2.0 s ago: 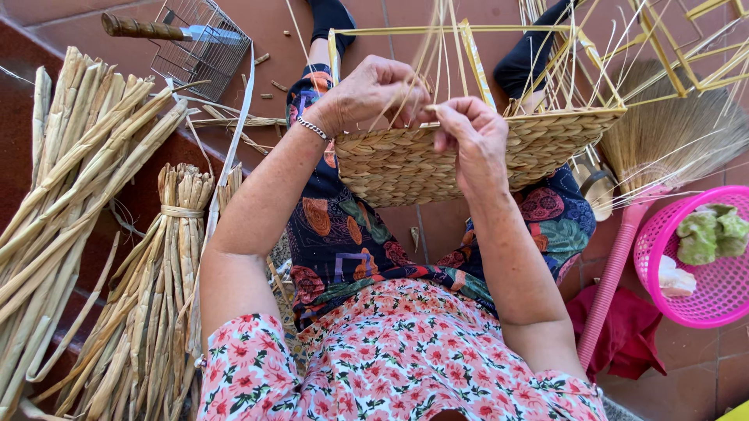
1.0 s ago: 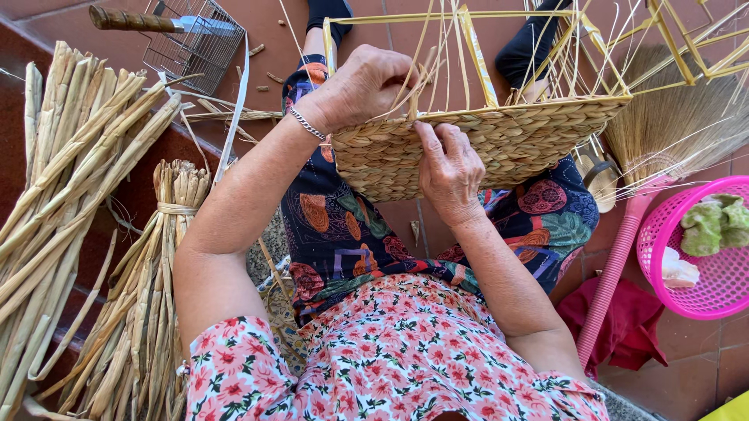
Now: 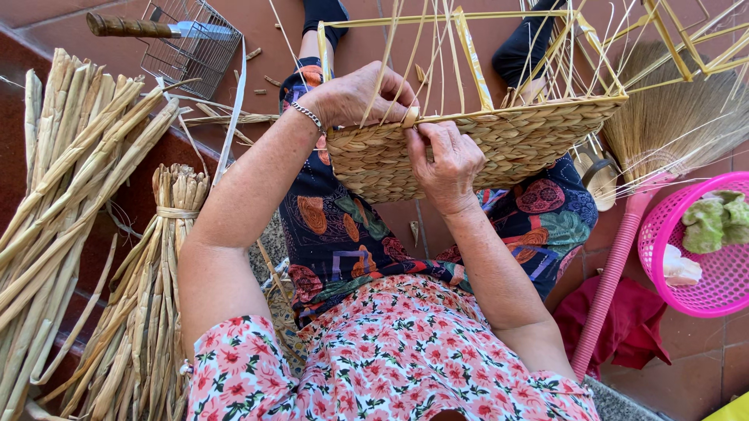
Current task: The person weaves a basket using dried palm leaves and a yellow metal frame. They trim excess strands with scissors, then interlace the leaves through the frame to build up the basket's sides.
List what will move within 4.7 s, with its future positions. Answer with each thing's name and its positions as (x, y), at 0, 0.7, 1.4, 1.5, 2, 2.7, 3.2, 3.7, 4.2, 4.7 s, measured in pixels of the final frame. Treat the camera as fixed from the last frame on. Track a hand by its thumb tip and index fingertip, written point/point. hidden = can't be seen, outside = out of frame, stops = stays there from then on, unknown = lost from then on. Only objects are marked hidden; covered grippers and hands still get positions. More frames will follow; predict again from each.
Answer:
woven basket with yellow metal frame: (491, 131) (516, 131) (493, 130) (494, 131) (497, 132) (504, 132) (505, 131) (501, 121) (431, 105) (421, 108)
short dried palm leaf strand: (411, 116) (430, 117) (429, 115) (430, 115) (430, 121) (433, 119) (432, 118) hidden hidden hidden
left hand: (413, 121)/(412, 116) (419, 114)/(422, 108) (428, 108)/(428, 103) (427, 110)/(429, 107) (427, 117)/(421, 113) (432, 109)/(431, 107) (443, 101)/(428, 110) (450, 71)/(434, 86) (236, 150)/(233, 143) (175, 253)/(173, 260)
right hand: (413, 129)/(423, 129) (448, 116)/(445, 124) (436, 142)/(436, 122) (438, 141)/(437, 121) (440, 145)/(435, 126) (430, 130)/(443, 130) (430, 129)/(444, 132) (439, 119)/(445, 125) (449, 93)/(449, 97) (443, 87)/(446, 96)

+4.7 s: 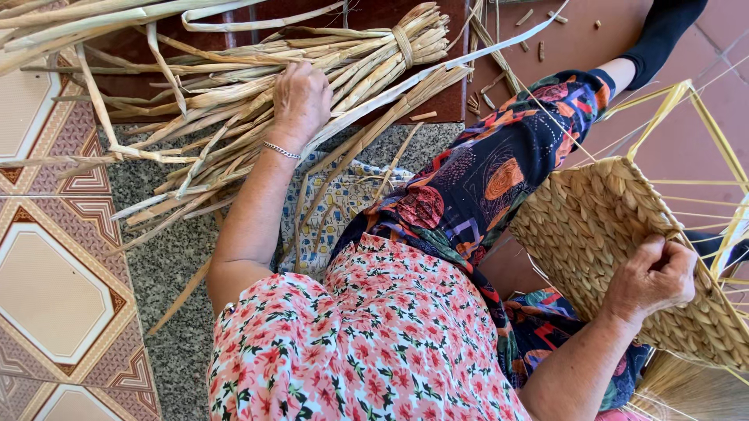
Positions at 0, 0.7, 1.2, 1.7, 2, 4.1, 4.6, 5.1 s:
woven basket with yellow metal frame: (626, 234) (629, 228) (627, 232) (633, 297) (633, 297) (633, 297) (633, 297) (643, 308)
long dried palm leaf strand: hidden hidden (253, 155) (494, 200) (529, 285) (570, 409) (602, 375) (625, 351)
left hand: (331, 85)/(324, 88) (338, 78)/(335, 82) (259, 77)/(265, 73) (447, 195)/(449, 189) (499, 277)/(507, 269) (499, 338)/(495, 333) (554, 298)/(568, 290) (626, 244)/(649, 251)
right hand: (663, 244)/(653, 251) (665, 243)/(657, 249) (667, 242)/(659, 248) (599, 274)/(603, 256) (670, 355)/(657, 326) outside (555, 311)/(570, 306) (591, 268)/(584, 276)

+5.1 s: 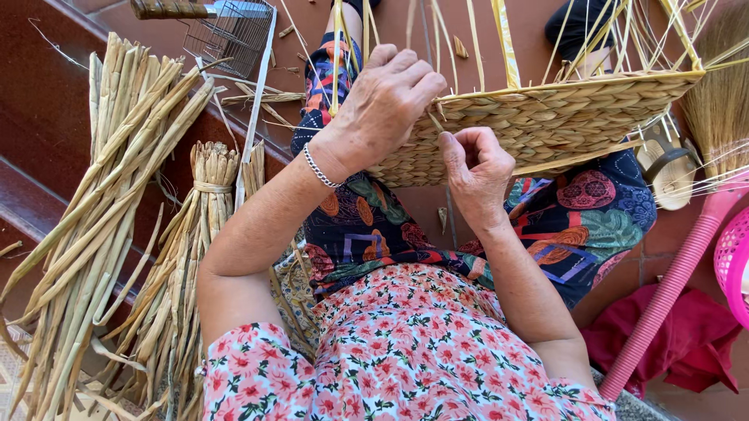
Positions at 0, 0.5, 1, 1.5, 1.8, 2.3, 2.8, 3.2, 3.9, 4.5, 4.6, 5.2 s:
woven basket with yellow metal frame: (515, 115) (512, 115) (513, 112) (510, 114) (511, 114) (514, 114) (512, 118) (515, 116) (511, 119) (514, 121) (516, 118) (542, 120)
long dried palm leaf strand: (538, 165) (535, 161) (537, 157) (533, 157) (535, 155) (538, 157) (536, 163) (545, 163) (584, 227) (520, 258) (519, 260) (490, 209)
left hand: (421, 103)/(433, 89) (418, 96)/(419, 99) (412, 91)/(419, 100) (413, 91)/(422, 101) (414, 90)/(423, 101) (415, 93)/(425, 101) (422, 91)/(425, 95) (427, 79)/(425, 79) (436, 93)/(433, 61) (441, 100)/(438, 93) stops
right hand: (447, 136)/(454, 145) (440, 135)/(450, 147) (436, 132)/(441, 127) (442, 128)/(432, 107) (443, 134)/(434, 119) (443, 131)/(433, 104) (441, 129)/(446, 115) (459, 139)/(467, 133) (701, 315)/(682, 299) (515, 183)/(510, 203) (493, 160)/(489, 186) (484, 99)/(460, 116)

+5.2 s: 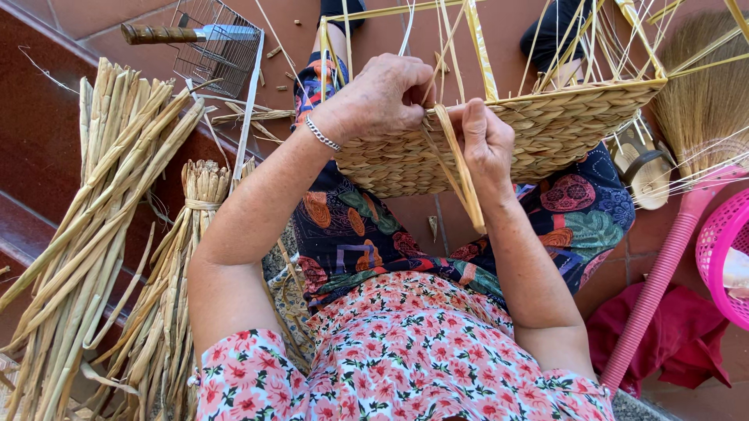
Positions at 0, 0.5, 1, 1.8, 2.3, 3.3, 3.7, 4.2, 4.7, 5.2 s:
woven basket with yellow metal frame: (517, 126) (496, 124) (501, 123) (496, 123) (497, 121) (504, 121) (490, 126) (491, 130) stops
long dried palm leaf strand: (474, 210) (443, 182) (440, 176) (436, 160) (439, 156) (448, 163) (441, 151) (439, 168) (445, 165) (447, 169)
left hand: (421, 109)/(420, 102) (419, 109)/(421, 95) (409, 98)/(415, 87) (427, 97)/(432, 70) (429, 104)/(430, 91) (421, 105)/(446, 65) (416, 108)/(412, 105) (415, 106)/(413, 97) (414, 109)/(413, 102) (418, 130)/(417, 113)
right hand: (462, 108)/(441, 125) (427, 124)/(428, 118) (430, 133)/(426, 112) (432, 138)/(428, 111) (432, 135)/(430, 113) (438, 118)/(439, 118) (447, 204)/(453, 188) (434, 185)/(446, 177) (440, 160)/(454, 169) (440, 167)/(452, 171)

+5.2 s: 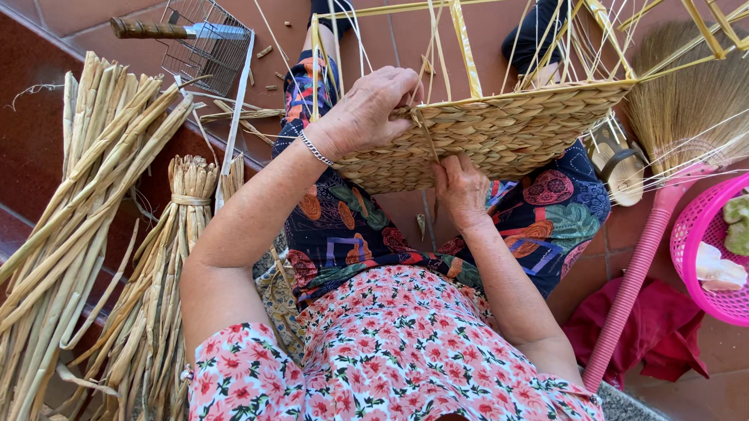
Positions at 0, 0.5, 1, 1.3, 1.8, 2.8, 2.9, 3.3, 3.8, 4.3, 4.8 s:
woven basket with yellow metal frame: (477, 122) (475, 121) (476, 119) (477, 117) (477, 117) (488, 113) (487, 114) (485, 114) (485, 113) (492, 110) (481, 112)
long dried palm leaf strand: (435, 158) (428, 175) (562, 178) (516, 230) (462, 182) (433, 155) (433, 156) (435, 155) (431, 149) (440, 150) (425, 137)
left hand: (408, 118)/(406, 101) (411, 104)/(401, 107) (414, 103)/(418, 100) (400, 74)/(420, 70) (417, 62)/(422, 55) (420, 78)/(427, 71) (423, 85)/(426, 76) (413, 96)/(413, 90) (421, 98)/(420, 89) (419, 96)/(422, 89) (425, 89)/(429, 87)
right hand: (429, 158)/(441, 161) (422, 186)/(435, 186) (623, 245)/(643, 216) (578, 193)/(568, 199) (464, 165)/(465, 182) (437, 128)/(437, 104) (437, 129)/(436, 104) (432, 135)/(432, 108) (431, 128)/(428, 104) (427, 110)/(436, 102) (434, 137)/(441, 141)

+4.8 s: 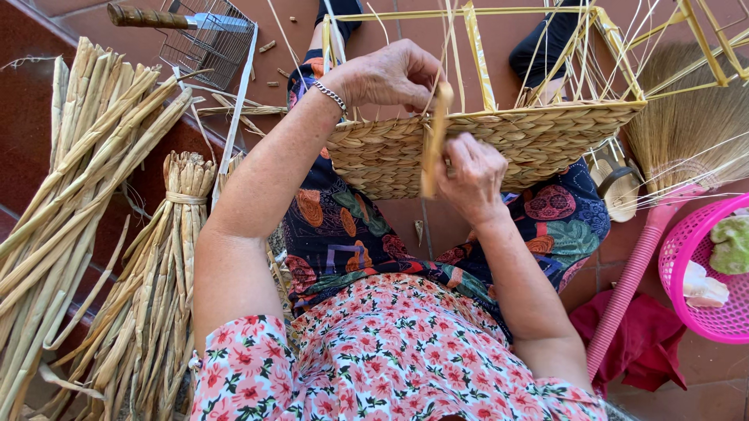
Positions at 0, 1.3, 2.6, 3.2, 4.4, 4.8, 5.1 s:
long dried palm leaf strand: (433, 152) (434, 162) (516, 236) (459, 181) (429, 151) (428, 145) (429, 157)
left hand: (436, 106)/(440, 104) (420, 136)/(423, 114) (417, 87)/(436, 98) (425, 112)/(432, 91) (443, 108)/(442, 98) (439, 119)/(441, 108) (446, 115)/(451, 104)
right hand: (442, 152)/(448, 157) (431, 168)/(443, 176) (593, 241)/(559, 239) (461, 178)/(462, 203) (451, 151)/(448, 124) (450, 149)/(447, 126) (444, 137)/(456, 130)

